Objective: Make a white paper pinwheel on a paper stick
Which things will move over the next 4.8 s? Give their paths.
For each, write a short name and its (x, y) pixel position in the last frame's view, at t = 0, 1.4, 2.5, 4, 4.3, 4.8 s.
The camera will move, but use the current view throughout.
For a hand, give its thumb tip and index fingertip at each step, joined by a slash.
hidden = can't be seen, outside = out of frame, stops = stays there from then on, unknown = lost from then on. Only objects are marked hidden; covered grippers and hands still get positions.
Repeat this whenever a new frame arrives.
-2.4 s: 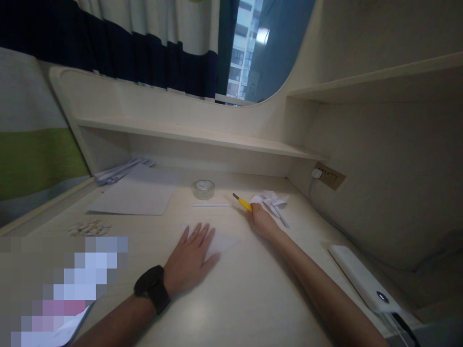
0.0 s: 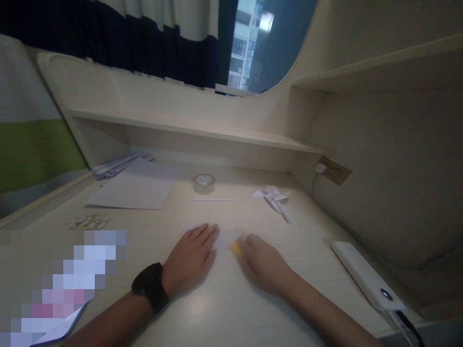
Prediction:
folded white paper square: (220, 241) (220, 242) (221, 241) (210, 259) (213, 262) (224, 244)
yellow utility knife: (237, 249) (237, 248) (241, 245) (267, 229) (269, 225) (264, 240)
left hand: (213, 250)/(221, 231) (217, 247)/(219, 229) (217, 248)/(220, 229) (207, 232)/(200, 243) (207, 257)/(219, 249) (210, 238)/(216, 229)
right hand: (242, 257)/(240, 252) (243, 257)/(239, 250) (248, 252)/(246, 249) (278, 238)/(269, 226) (278, 230)/(271, 220) (265, 249)/(258, 239)

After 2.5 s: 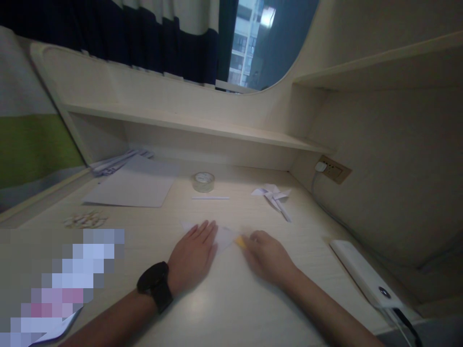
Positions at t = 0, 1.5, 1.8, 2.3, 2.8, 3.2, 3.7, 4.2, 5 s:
folded white paper square: (221, 239) (210, 258) (213, 260) (224, 242) (222, 240) (218, 239) (220, 249) (217, 243) (225, 249)
yellow utility knife: (241, 243) (267, 227) (268, 223) (263, 238) (256, 246) (253, 246) (251, 248) (254, 245) (250, 243)
left hand: (217, 246)/(219, 228) (206, 230)/(200, 241) (207, 255)/(219, 247) (209, 236)/(216, 227) (209, 236)/(216, 225) (204, 228)/(207, 226) (205, 245)/(210, 228) (207, 231)/(205, 230) (220, 244)/(232, 233)
right hand: (248, 250)/(245, 247) (278, 237)/(268, 225) (278, 228)/(271, 219) (265, 248)/(258, 237) (258, 255)/(250, 242) (253, 255)/(244, 241) (251, 257)/(242, 244) (256, 256)/(246, 245) (251, 250)/(244, 244)

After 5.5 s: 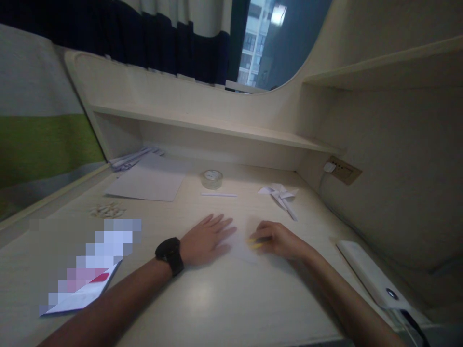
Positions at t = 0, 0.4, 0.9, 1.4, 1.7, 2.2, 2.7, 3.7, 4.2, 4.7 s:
folded white paper square: (236, 243) (237, 244) (236, 244) (237, 245) (238, 247) (239, 248) (243, 249) (231, 240) (232, 242) (229, 219)
yellow utility knife: (257, 242) (256, 241) (255, 242) (258, 247) (261, 251) (263, 254) (262, 255) (278, 233) (241, 213) (247, 198)
left hand: (230, 248)/(238, 230) (230, 249)/(238, 230) (230, 249)/(238, 230) (230, 249)/(238, 230) (230, 250)/(239, 235) (230, 252)/(240, 238) (245, 251)/(250, 235) (222, 226)/(216, 219) (219, 244)/(214, 230) (220, 220)/(212, 211)
right hand: (257, 251)/(249, 241) (256, 249)/(249, 242) (256, 249)/(249, 244) (258, 254)/(252, 249) (260, 257)/(254, 252) (267, 261)/(260, 256) (265, 261)/(258, 255) (281, 243)/(275, 237) (234, 226)/(236, 226) (235, 207)/(237, 207)

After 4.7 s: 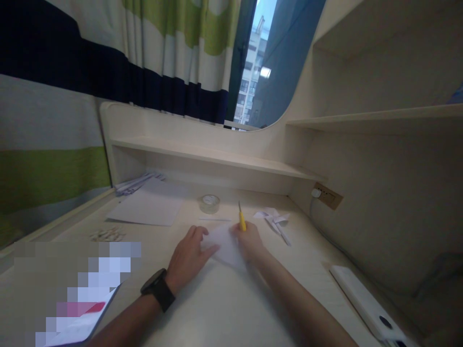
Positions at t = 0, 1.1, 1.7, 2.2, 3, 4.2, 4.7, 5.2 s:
folded white paper square: (225, 244) (212, 235) (221, 243) (220, 259) (221, 266) (220, 267) (218, 262) (217, 263)
yellow utility knife: (242, 223) (243, 225) (258, 241) (259, 246) (264, 241) (240, 240) (267, 258) (231, 266)
left hand: (217, 245)/(209, 236) (206, 226)/(209, 222) (204, 238)/(208, 233) (204, 242)/(205, 242) (207, 247)/(207, 246) (216, 294)/(224, 252) (221, 256)/(219, 255) (226, 246)/(214, 257)
right hand: (231, 231)/(233, 231) (226, 223)/(233, 229) (244, 240)/(246, 234) (248, 249)/(245, 244) (250, 251)/(245, 242) (236, 256)/(235, 252) (266, 271)/(260, 261) (241, 279)/(231, 265)

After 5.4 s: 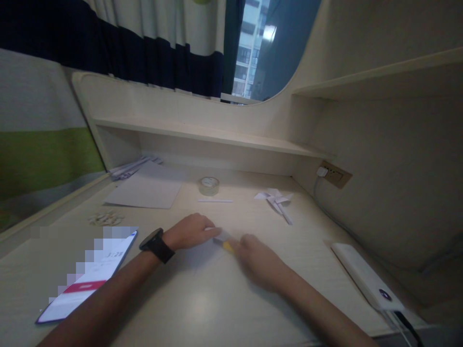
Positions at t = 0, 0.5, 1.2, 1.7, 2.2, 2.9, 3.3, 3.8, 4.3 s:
yellow utility knife: (229, 247) (231, 248) (234, 248) (235, 251) (241, 248) (272, 248) (266, 246) (259, 254) (241, 248)
left hand: (223, 229)/(210, 242) (222, 234)/(214, 244) (212, 248)/(220, 239) (218, 256)/(220, 234) (214, 257)/(222, 234) (217, 260)/(222, 236) (217, 260)/(222, 235) (216, 251)/(219, 236) (216, 250)/(217, 236)
right hand: (240, 257)/(231, 247) (240, 259)/(232, 249) (242, 258)/(235, 252) (236, 259)/(234, 242) (248, 256)/(241, 247) (274, 261)/(271, 262) (274, 260)/(269, 259) (268, 265)/(263, 259) (258, 260)/(243, 245)

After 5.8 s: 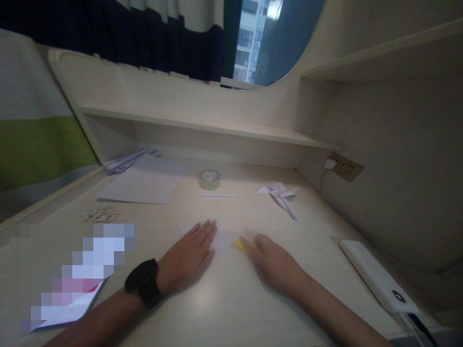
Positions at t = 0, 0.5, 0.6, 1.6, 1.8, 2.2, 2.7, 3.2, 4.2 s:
folded white paper square: hidden (219, 240) (219, 240) (221, 240) (220, 241) (210, 257) (209, 278) (223, 251) (216, 238)
yellow utility knife: (239, 245) (239, 245) (241, 243) (255, 239) (263, 235) (266, 233) (265, 231) (277, 233) (233, 219)
right hand: (256, 258)/(242, 240) (258, 258)/(242, 242) (259, 257)/(244, 241) (269, 253)/(258, 236) (276, 249)/(265, 233) (277, 246)/(268, 230) (282, 246)/(269, 230) (271, 239)/(268, 235) (232, 240)/(236, 228)

